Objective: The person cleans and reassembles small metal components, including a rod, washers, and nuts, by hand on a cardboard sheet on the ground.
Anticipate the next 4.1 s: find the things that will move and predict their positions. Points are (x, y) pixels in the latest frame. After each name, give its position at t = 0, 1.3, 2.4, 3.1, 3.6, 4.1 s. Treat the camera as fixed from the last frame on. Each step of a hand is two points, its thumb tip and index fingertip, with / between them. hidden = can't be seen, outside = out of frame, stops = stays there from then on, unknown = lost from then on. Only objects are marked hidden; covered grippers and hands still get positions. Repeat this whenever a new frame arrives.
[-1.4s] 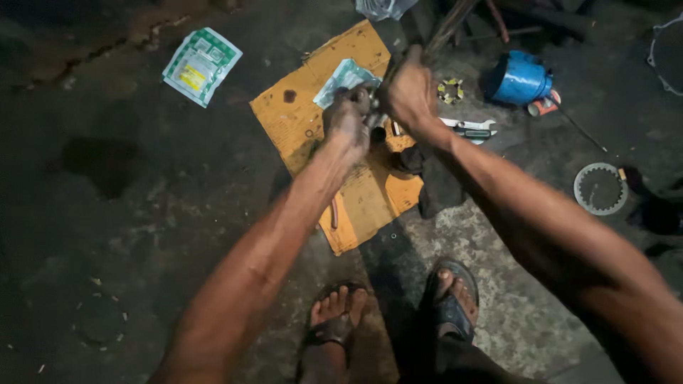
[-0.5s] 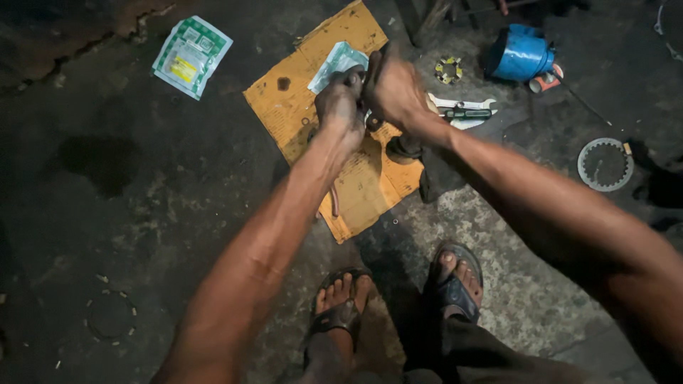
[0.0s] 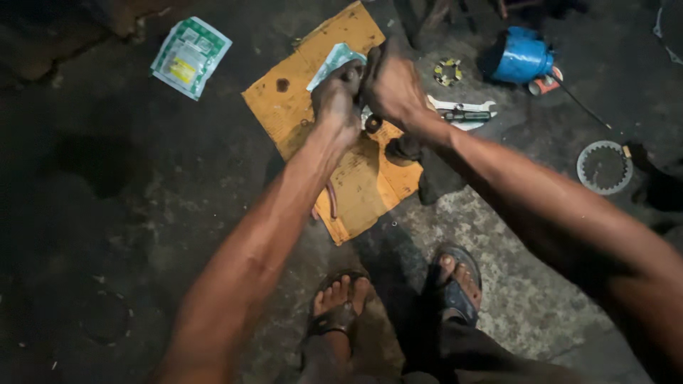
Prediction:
small shiny metal cylindrical part: (361, 102) (359, 97) (355, 85) (358, 82) (352, 89) (359, 81)
dark piece of sandpaper: (368, 77) (368, 76) (396, 78) (375, 60) (363, 80) (375, 63)
left hand: (357, 71)/(357, 58) (356, 90)/(356, 68) (343, 77)/(355, 70) (368, 94)/(358, 73) (364, 105)/(358, 85) (364, 95)/(358, 78)
right hand: (373, 56)/(386, 50) (373, 51)/(381, 60) (398, 41)/(419, 50) (377, 68)/(368, 61) (379, 84)/(359, 82) (379, 69)/(375, 62)

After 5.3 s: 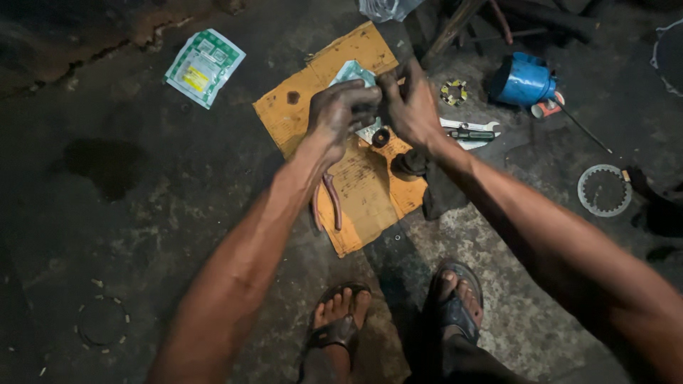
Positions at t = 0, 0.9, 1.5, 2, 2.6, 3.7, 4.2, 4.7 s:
small shiny metal cylindrical part: (375, 105) (380, 104) (375, 102) (382, 102) (376, 99) (372, 97) (372, 95) (372, 90)
dark piece of sandpaper: (384, 91) (387, 86) (419, 88) (387, 84) (383, 91) stops
left hand: (373, 96)/(368, 84) (377, 91)/(374, 91) (368, 83)/(376, 78) (372, 89)/(377, 92) (371, 81)/(372, 80) (360, 85)/(366, 79) stops
right hand: (385, 75)/(395, 66) (390, 70)/(399, 68) (424, 62)/(421, 70) (386, 63)/(388, 65) (387, 67)/(388, 50) (379, 66)/(378, 60) (383, 71)/(384, 82) (382, 67)/(380, 72)

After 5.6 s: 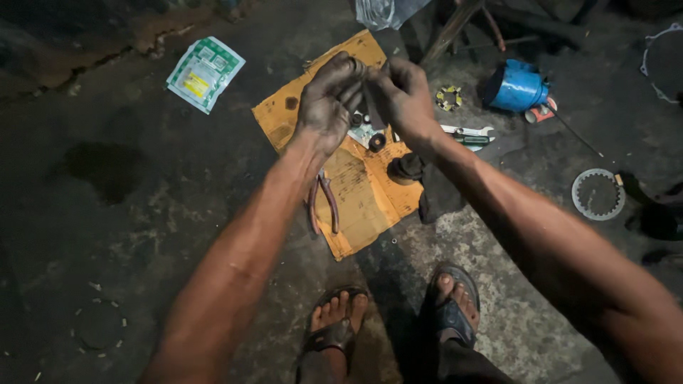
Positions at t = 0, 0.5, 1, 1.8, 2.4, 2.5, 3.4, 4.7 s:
small shiny metal cylindrical part: (357, 73) (359, 83) (365, 91) (369, 95) (366, 99) (367, 97) (367, 92) (372, 98)
dark piece of sandpaper: (374, 101) (380, 87) (373, 79) (382, 72) (365, 87) (369, 80) (386, 71) (371, 80)
left hand: (344, 68)/(349, 59) (352, 88)/(347, 55) (377, 106)/(357, 59) (376, 106)/(348, 44) (384, 103)/(351, 48) (379, 105)/(351, 52) (376, 103)/(349, 52) (377, 110)/(345, 60)
right hand: (375, 74)/(379, 91) (383, 68)/(386, 72) (379, 91)/(376, 81) (387, 74)/(379, 71) (376, 85)/(360, 88) (386, 82)/(365, 79) (390, 84)/(388, 75) (387, 87)/(374, 82)

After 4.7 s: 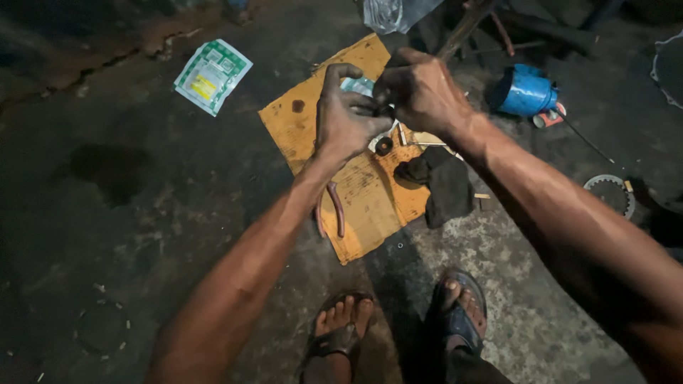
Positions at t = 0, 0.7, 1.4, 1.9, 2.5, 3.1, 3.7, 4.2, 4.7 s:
dark piece of sandpaper: (383, 91) (429, 85) (398, 87) (391, 87) (383, 93) (404, 82) (379, 98) (428, 87) (394, 87)
left hand: (388, 121)/(357, 72) (382, 108)/(351, 66) (385, 103)/(366, 66) (389, 114)/(371, 75) (393, 116)/(369, 71) (393, 113)/(366, 68) (393, 117)/(368, 72) (383, 111)/(359, 72) (386, 110)/(372, 81)
right hand: (398, 98)/(386, 93) (437, 93)/(427, 80) (414, 88)/(398, 86) (401, 77)/(388, 81) (404, 95)/(389, 90) (410, 88)/(406, 83) (395, 99)/(379, 93) (430, 100)/(423, 90) (397, 92)/(393, 83)

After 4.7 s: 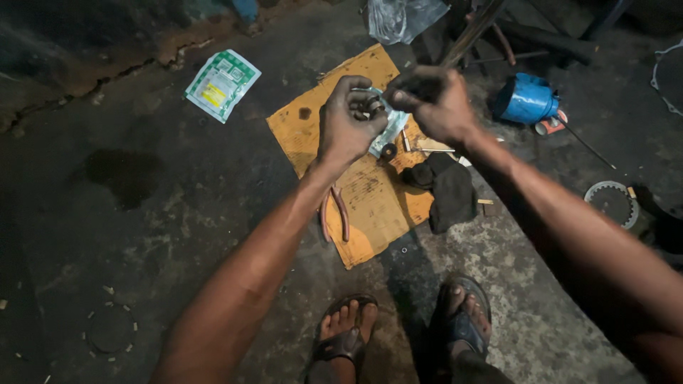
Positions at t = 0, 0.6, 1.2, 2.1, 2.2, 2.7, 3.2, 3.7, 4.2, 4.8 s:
dark piece of sandpaper: (393, 92) (395, 92) (375, 105) (398, 86) (393, 89) (379, 102) (378, 105) (408, 84) (390, 100) (381, 94)
left hand: (384, 114)/(370, 85) (389, 122)/(380, 102) (384, 123)/(383, 106) (389, 118)/(379, 105) (390, 122)/(384, 108) (388, 123)/(383, 110) (389, 123)/(377, 114) (396, 121)/(383, 106) (389, 132)/(377, 115) (390, 123)/(377, 116)
right hand: (395, 97)/(392, 87) (398, 95)/(394, 96) (399, 109)/(390, 108) (411, 93)/(397, 91) (404, 91)/(392, 93) (405, 114)/(389, 111) (399, 106)/(385, 107) (422, 87)/(412, 81) (412, 103)/(389, 102) (389, 93)/(378, 91)

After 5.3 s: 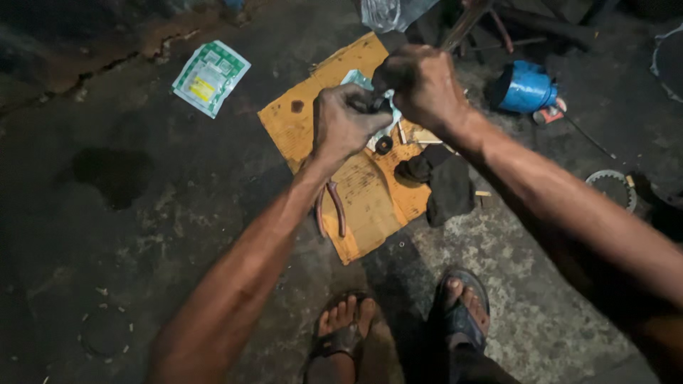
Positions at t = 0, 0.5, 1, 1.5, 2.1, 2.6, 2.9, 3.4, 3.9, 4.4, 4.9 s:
small shiny metal cylindrical part: (380, 103) (378, 97) (374, 108) (379, 107) (382, 100) (379, 101) (376, 104) (381, 101) (380, 88) (370, 104) (377, 100)
dark piece of sandpaper: (382, 80) (410, 65) (377, 92) (380, 85) (407, 74) (392, 79) (389, 83) (382, 79) (398, 69) (370, 92) (373, 87)
left hand: (387, 115)/(375, 107) (384, 109)/(377, 94) (385, 119)/(374, 107) (387, 119)/(376, 112) (389, 108)/(380, 95) (386, 110)/(378, 94) (388, 114)/(377, 101) (385, 115)/(366, 108) (392, 100)/(376, 89) (388, 113)/(370, 106) (386, 112)/(367, 104)
right hand: (395, 76)/(379, 76) (416, 65)/(408, 60) (393, 94)/(382, 93) (397, 85)/(381, 88) (419, 81)/(406, 74) (411, 86)/(393, 82) (401, 83)/(386, 83) (396, 79)/(381, 78) (408, 68)/(397, 66) (389, 88)/(368, 89) (390, 81)/(377, 79)

